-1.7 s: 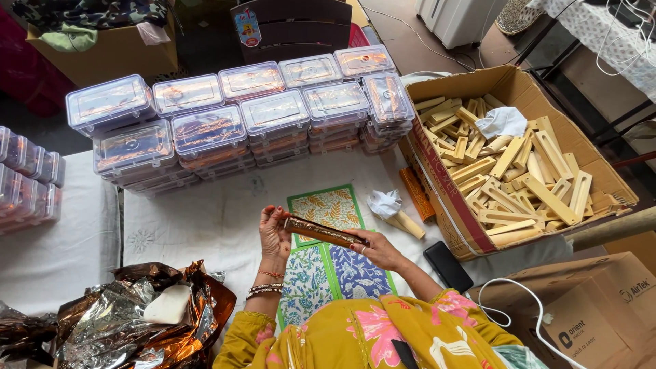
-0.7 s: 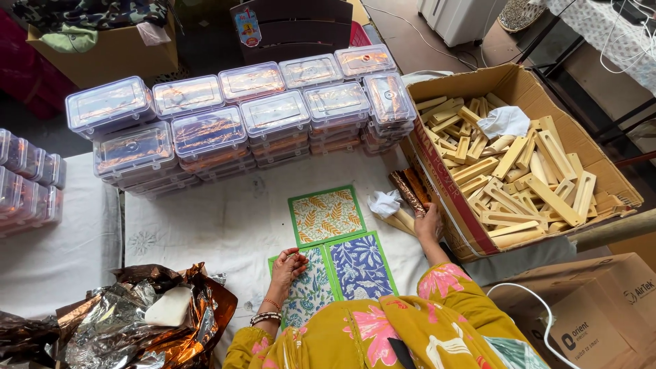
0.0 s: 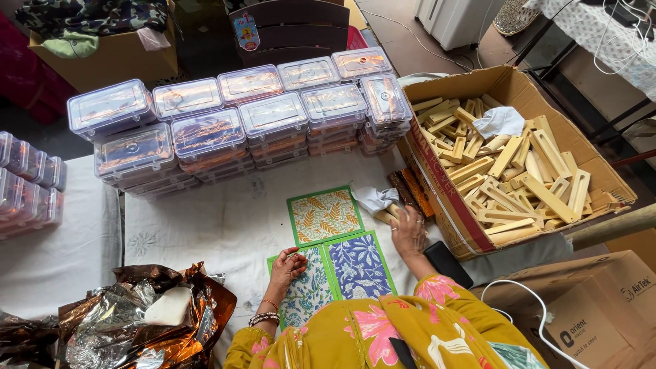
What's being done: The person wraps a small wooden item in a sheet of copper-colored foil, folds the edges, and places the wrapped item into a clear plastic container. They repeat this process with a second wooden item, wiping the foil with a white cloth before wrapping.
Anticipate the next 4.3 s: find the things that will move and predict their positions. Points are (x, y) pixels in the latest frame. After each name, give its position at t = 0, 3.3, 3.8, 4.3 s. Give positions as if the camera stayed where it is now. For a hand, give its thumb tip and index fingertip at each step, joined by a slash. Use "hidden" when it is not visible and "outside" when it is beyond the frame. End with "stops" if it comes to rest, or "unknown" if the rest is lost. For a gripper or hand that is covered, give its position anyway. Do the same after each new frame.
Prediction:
right hand: (391, 221)/(399, 209) (378, 252)/(378, 228) (377, 253)/(378, 229) (374, 218)/(373, 208)

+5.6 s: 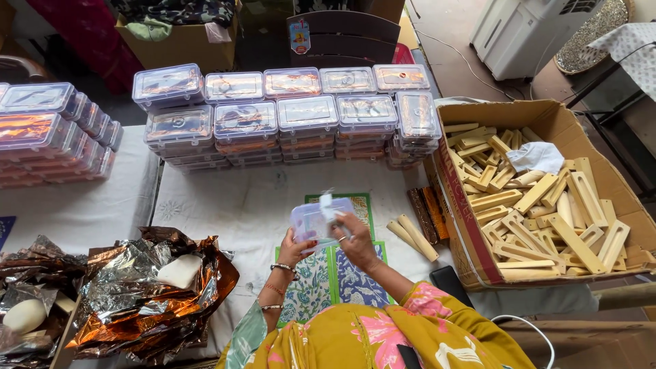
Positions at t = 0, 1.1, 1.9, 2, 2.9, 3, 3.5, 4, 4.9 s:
white wiping cloth: (329, 208) (338, 179) (352, 184) (356, 179) (362, 193) (364, 190) (366, 183) (349, 216) (390, 186)
clear plastic hinged container: (320, 220) (325, 208) (314, 204) (322, 210) (334, 227) (336, 228) (340, 216) (342, 203) (343, 227)
left hand: (312, 244)/(301, 226) (324, 232)/(312, 207) (295, 223)/(274, 190) (301, 230)/(284, 191) (309, 223)/(299, 200) (314, 226)/(307, 205) (322, 231)/(312, 213) (338, 227)/(318, 210) (325, 233)/(317, 219)
right hand: (333, 228)/(331, 218) (337, 203)/(341, 179) (350, 200)/(351, 185) (358, 192)/(360, 181) (371, 202)/(361, 196) (374, 197)/(362, 195) (385, 190)/(369, 188) (366, 220)/(352, 212) (392, 200)/(390, 185)

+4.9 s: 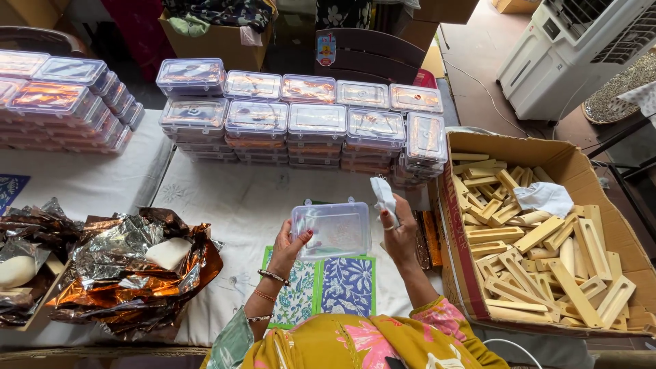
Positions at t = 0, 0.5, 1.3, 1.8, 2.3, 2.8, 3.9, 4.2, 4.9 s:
white wiping cloth: (383, 197) (338, 197) (368, 190) (371, 192) (373, 208) (351, 214) (332, 202) (347, 204) (354, 201)
clear plastic hinged container: (331, 230) (331, 222) (339, 226) (344, 233) (336, 220) (329, 213) (330, 218) (320, 208) (340, 233)
left hand: (312, 232)/(307, 218) (326, 236)/(316, 217) (320, 231)/(315, 217) (314, 230)/(305, 206) (305, 226)/(290, 209) (325, 234)/(322, 221) (319, 227)/(316, 216) (296, 218)/(293, 207) (324, 231)/(317, 215)
right hand: (381, 209)/(383, 196) (339, 225)/(339, 201) (373, 201)/(369, 187) (383, 201)/(373, 190) (383, 214)/(369, 209) (367, 222)/(355, 214) (333, 227)/(336, 201) (350, 229)/(351, 205) (356, 217)/(359, 203)

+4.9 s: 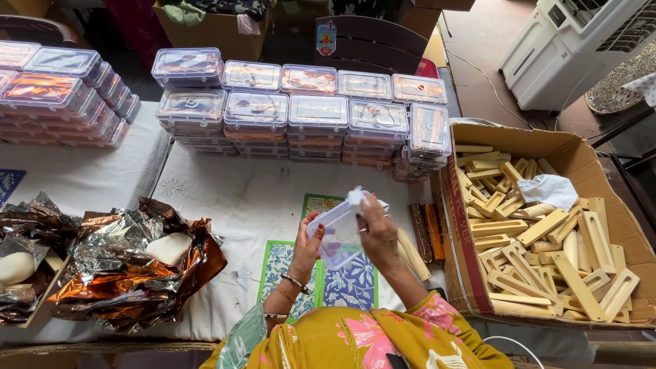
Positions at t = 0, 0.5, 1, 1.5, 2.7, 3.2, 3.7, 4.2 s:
white wiping cloth: (357, 198) (370, 183) (366, 189) (354, 213) (356, 187) (366, 200) (371, 203) (367, 210)
clear plastic hinged container: (343, 230) (343, 228) (351, 233) (336, 207) (333, 220) (326, 216) (345, 226) (327, 217)
left hand: (327, 229)/(319, 212) (323, 227)/(320, 217) (317, 221)/(320, 215) (310, 218)/(304, 208) (318, 218)/(304, 207) (297, 215)/(280, 205) (341, 244)/(336, 227) (295, 218)/(290, 203)
right hand: (359, 214)/(362, 200) (370, 199)/(372, 183) (382, 199)/(365, 192) (377, 210)/(355, 208) (351, 209)/(358, 184) (362, 211)/(359, 200) (381, 205)/(372, 196) (368, 220)/(363, 216)

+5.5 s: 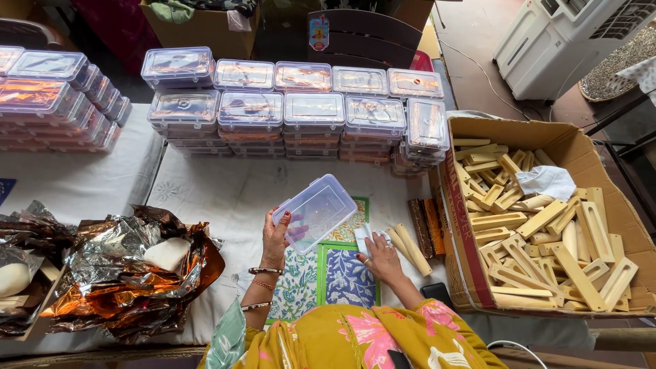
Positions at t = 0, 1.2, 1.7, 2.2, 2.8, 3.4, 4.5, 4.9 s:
dark copper foil-wrapped stick: (421, 228) (421, 228) (421, 228) (421, 228) (421, 228) (426, 216) (324, 257) (321, 256)
white wiping cloth: (364, 237) (360, 244) (365, 243) (378, 239) stops
clear plastic hinged container: (315, 213) (324, 237) (336, 234) (325, 230) stops
left hand: (287, 214)/(286, 207) (307, 238)/(292, 210) (307, 241)/(307, 223) (305, 240)/(296, 224) (308, 248)/(297, 231) (303, 255)/(297, 240) (295, 255)/(299, 238) (303, 261)/(299, 239)
right hand: (359, 258)/(368, 237) (359, 237)/(353, 232) (367, 237)/(361, 235) (403, 222)/(404, 219) (418, 236)/(433, 224) (420, 236)/(429, 229) (342, 263)/(335, 252) (337, 258)/(330, 250)

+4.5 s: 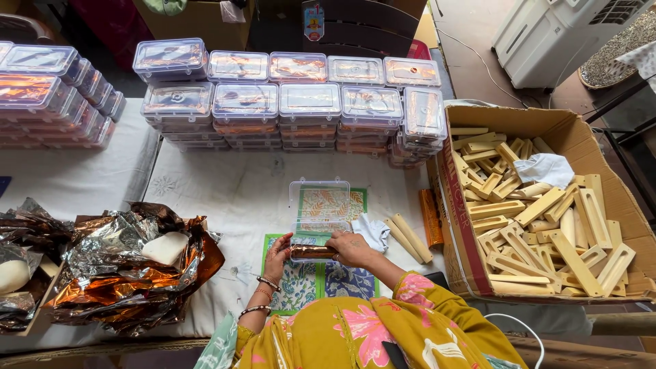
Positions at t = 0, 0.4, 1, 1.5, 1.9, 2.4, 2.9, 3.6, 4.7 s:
dark copper foil-wrapped stick: (315, 251) (312, 250) (309, 237) (311, 240) (317, 240) stops
orange foil-wrapped stick: (430, 217) (430, 217) (430, 217) (430, 217) (430, 217) (430, 217) (425, 206) (416, 208) (346, 222)
white wiping cloth: (373, 232) (373, 232) (373, 232) (373, 232) (359, 231) (367, 236) stops
clear plastic hinged container: (320, 225) (317, 225) (312, 213) stops
left hand: (288, 250)/(292, 232) (296, 255)/(291, 233) (292, 242)/(287, 226) (291, 244)/(292, 230) (290, 244)/(293, 232) (295, 246)/(282, 226) (295, 247)/(284, 228) (295, 247)/(286, 228) (319, 224)/(302, 195)
right hand: (335, 257)/(328, 246) (330, 252)/(323, 244) (328, 233)/(318, 227) (326, 242)/(319, 236) (354, 222)/(354, 209) (416, 226)/(426, 217) (421, 229)/(422, 217) (420, 222)/(419, 207) (371, 231)/(360, 218)

